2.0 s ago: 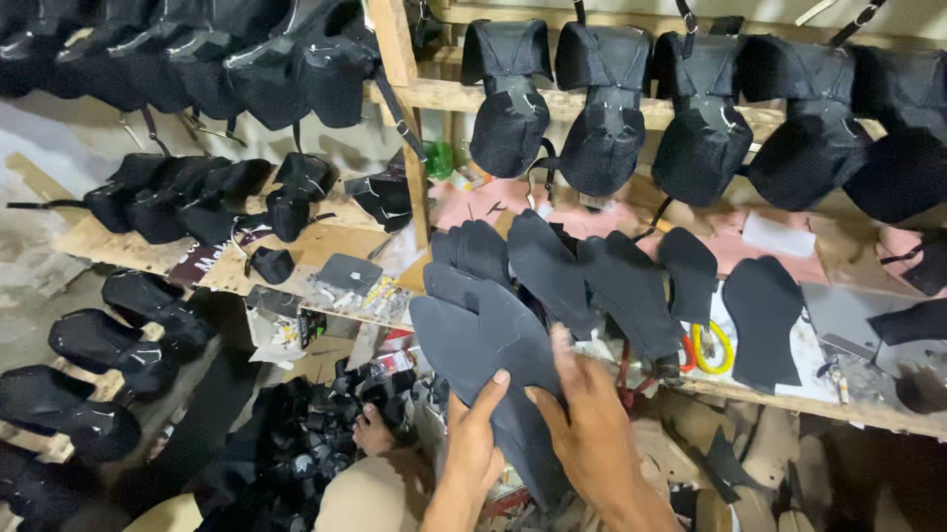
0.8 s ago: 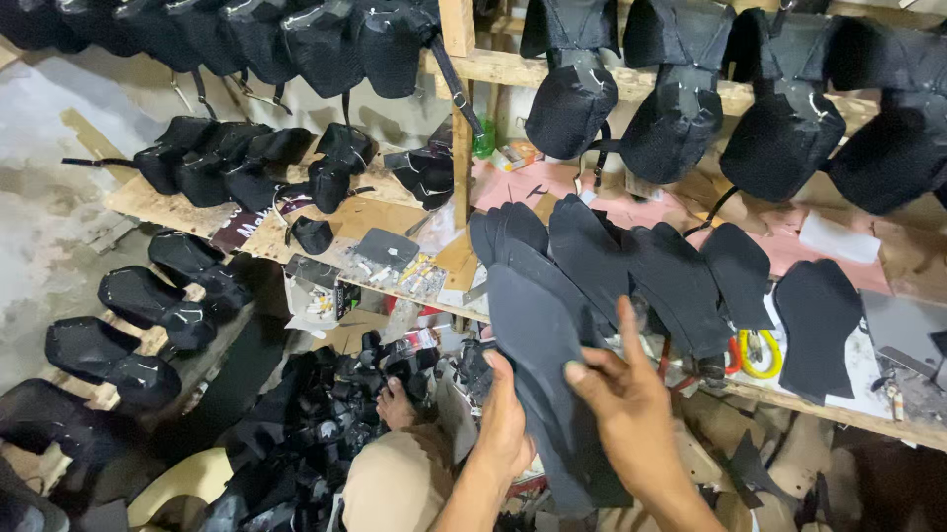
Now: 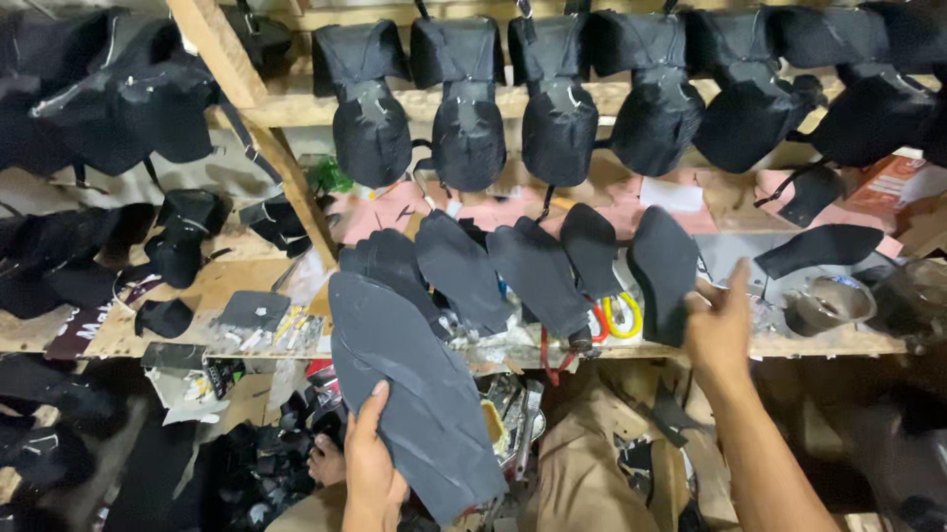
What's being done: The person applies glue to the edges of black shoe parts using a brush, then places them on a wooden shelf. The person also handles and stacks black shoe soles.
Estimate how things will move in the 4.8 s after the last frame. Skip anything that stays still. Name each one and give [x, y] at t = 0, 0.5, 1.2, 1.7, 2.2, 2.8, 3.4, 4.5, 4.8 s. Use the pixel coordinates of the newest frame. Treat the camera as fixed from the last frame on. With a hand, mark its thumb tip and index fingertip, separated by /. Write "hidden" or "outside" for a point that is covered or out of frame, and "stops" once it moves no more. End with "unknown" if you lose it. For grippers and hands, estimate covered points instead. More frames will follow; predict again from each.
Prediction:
bunch of black shoe soles: [411, 392] [398, 341] [305, 411] [291, 300] [298, 275] stops
black shoe sole: [664, 273] [661, 259] [696, 276] [660, 304] [585, 326] [431, 374] [442, 377] [664, 272] [677, 264]
left hand: [382, 390]/[385, 368] [376, 325]/[356, 299] [266, 381]/[279, 367] [281, 273]/[274, 262] [281, 259]/[261, 245] [336, 319]/[367, 317] [338, 331]/[397, 318] [619, 271]/[564, 239] [590, 289]/[566, 260]
right hand: [689, 294]/[746, 259] [652, 305]/[725, 241] [707, 296]/[695, 297] [677, 340]/[730, 287] [611, 369]/[653, 303] [541, 363]/[510, 331] [497, 434]/[537, 361] [675, 306]/[737, 259] [688, 303]/[762, 263]

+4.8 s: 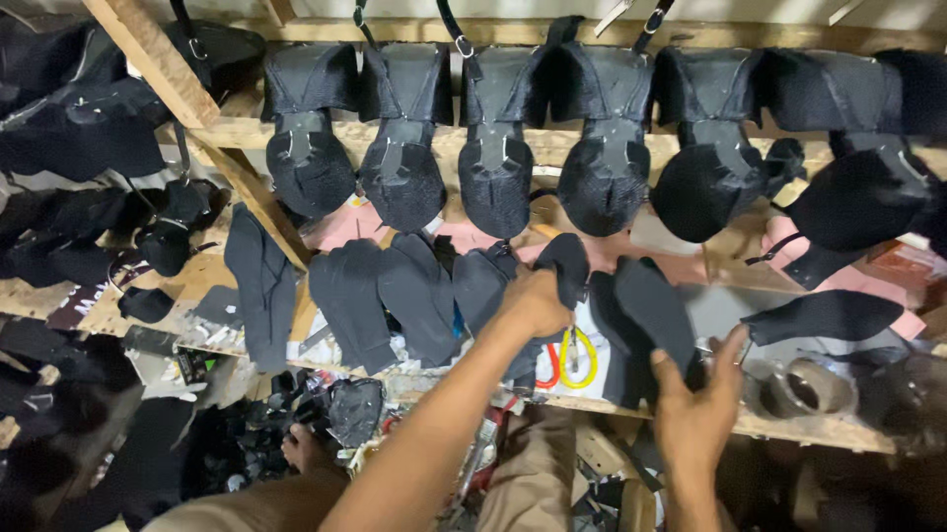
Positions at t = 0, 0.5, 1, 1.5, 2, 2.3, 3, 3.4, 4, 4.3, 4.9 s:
black shoe sole: [654, 313] [649, 320] [561, 383] [518, 353] hidden hidden hidden [501, 344] [562, 303] [551, 291] hidden
black shoe sole: hidden hidden [636, 320] [636, 365] [537, 374] [535, 383] [506, 365] [521, 350] [636, 343] [587, 303] [560, 278]
left hand: [566, 321]/[548, 287] [568, 367]/[566, 327] [502, 329]/[556, 331] [456, 316]/[533, 304] [468, 321]/[505, 288] [473, 315]/[511, 296] [437, 313]/[459, 292] [465, 312]/[524, 303] [542, 270]/[535, 273] [535, 309]/[530, 287] [329, 341]/[329, 327]
right hand: [658, 357]/[745, 327] [634, 376]/[697, 349] [599, 406]/[649, 362] [635, 431]/[694, 373] [586, 434]/[670, 367] [577, 434]/[654, 372] [536, 452]/[602, 369] [572, 423]/[615, 365] [628, 401]/[716, 362] [585, 341]/[648, 298] [562, 339]/[609, 288]

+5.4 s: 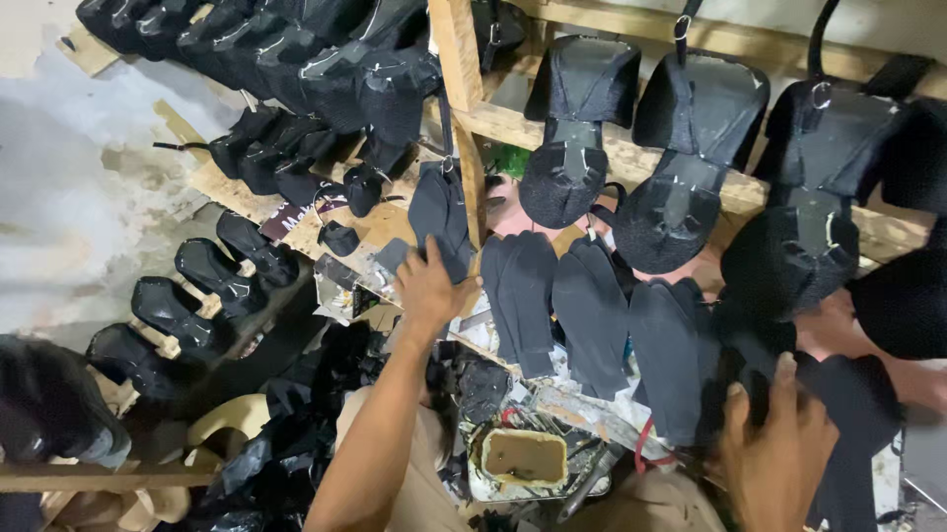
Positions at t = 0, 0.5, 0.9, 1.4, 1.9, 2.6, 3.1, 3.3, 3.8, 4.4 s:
bunch of black shoe soles: [440, 222] [441, 208] [446, 203] [446, 199] [448, 195] [438, 332] [440, 335] [454, 359] [453, 378] [615, 425]
black shoe sole: hidden hidden hidden hidden hidden hidden hidden [469, 361] [493, 388] [842, 426]
left hand: [476, 284]/[425, 240] [445, 242]/[424, 210] [481, 240]/[450, 205] [460, 236]/[424, 213] [450, 225]/[432, 217] [441, 343]/[436, 311] [454, 338]/[486, 305] [455, 350]/[502, 334] [468, 381]/[482, 358] [605, 438]/[624, 421]
right hand: [731, 391]/[781, 365] [688, 393]/[730, 349] [588, 395]/[617, 347] [603, 413]/[637, 364] [588, 409]/[621, 361] [580, 379]/[562, 345] [493, 425]/[518, 366] [519, 410]/[593, 339] [510, 435]/[573, 366] [857, 499]/outside

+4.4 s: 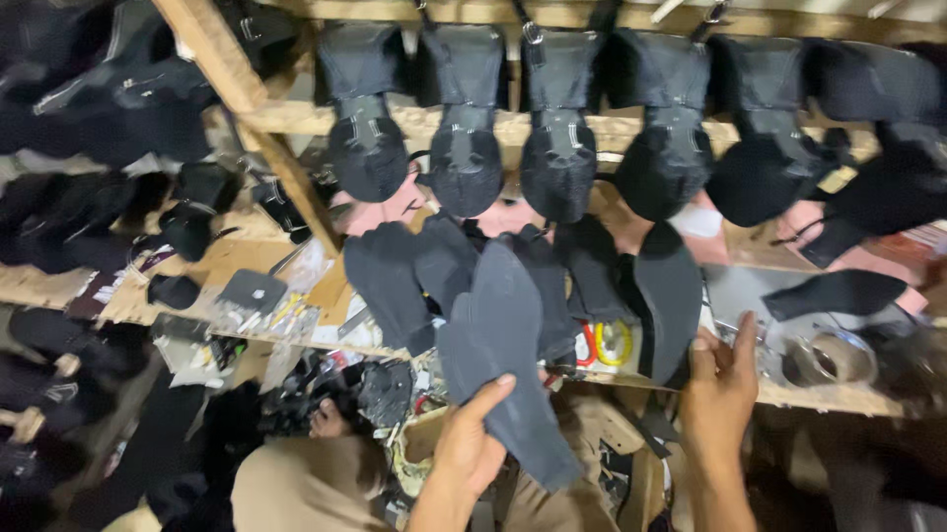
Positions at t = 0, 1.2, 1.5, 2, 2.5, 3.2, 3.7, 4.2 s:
bunch of black shoe soles: [503, 362] [482, 386] [505, 374] [490, 380] [473, 350] hidden hidden hidden
black shoe sole: [511, 340] [539, 340] [664, 296] [665, 302] [665, 302] [665, 302] hidden hidden
black shoe sole: hidden hidden [501, 372] [571, 318] [587, 270] [587, 270] [587, 270] hidden
black shoe sole: hidden hidden hidden [490, 377] [506, 346] [518, 341] [644, 288] hidden
left hand: [506, 381]/[521, 362] [468, 374]/[491, 361] [488, 374]/[490, 362] [496, 375]/[484, 341] [491, 367]/[492, 343] [511, 388]/[510, 348] [437, 365]/[444, 346] outside/[164, 519]
right hand: [696, 346]/[748, 316] [561, 370]/[616, 320] [653, 318]/[717, 280] [606, 363]/[646, 322] [530, 405]/[573, 336] [574, 390]/[602, 327] [659, 333]/[696, 291] [475, 314]/[470, 266]

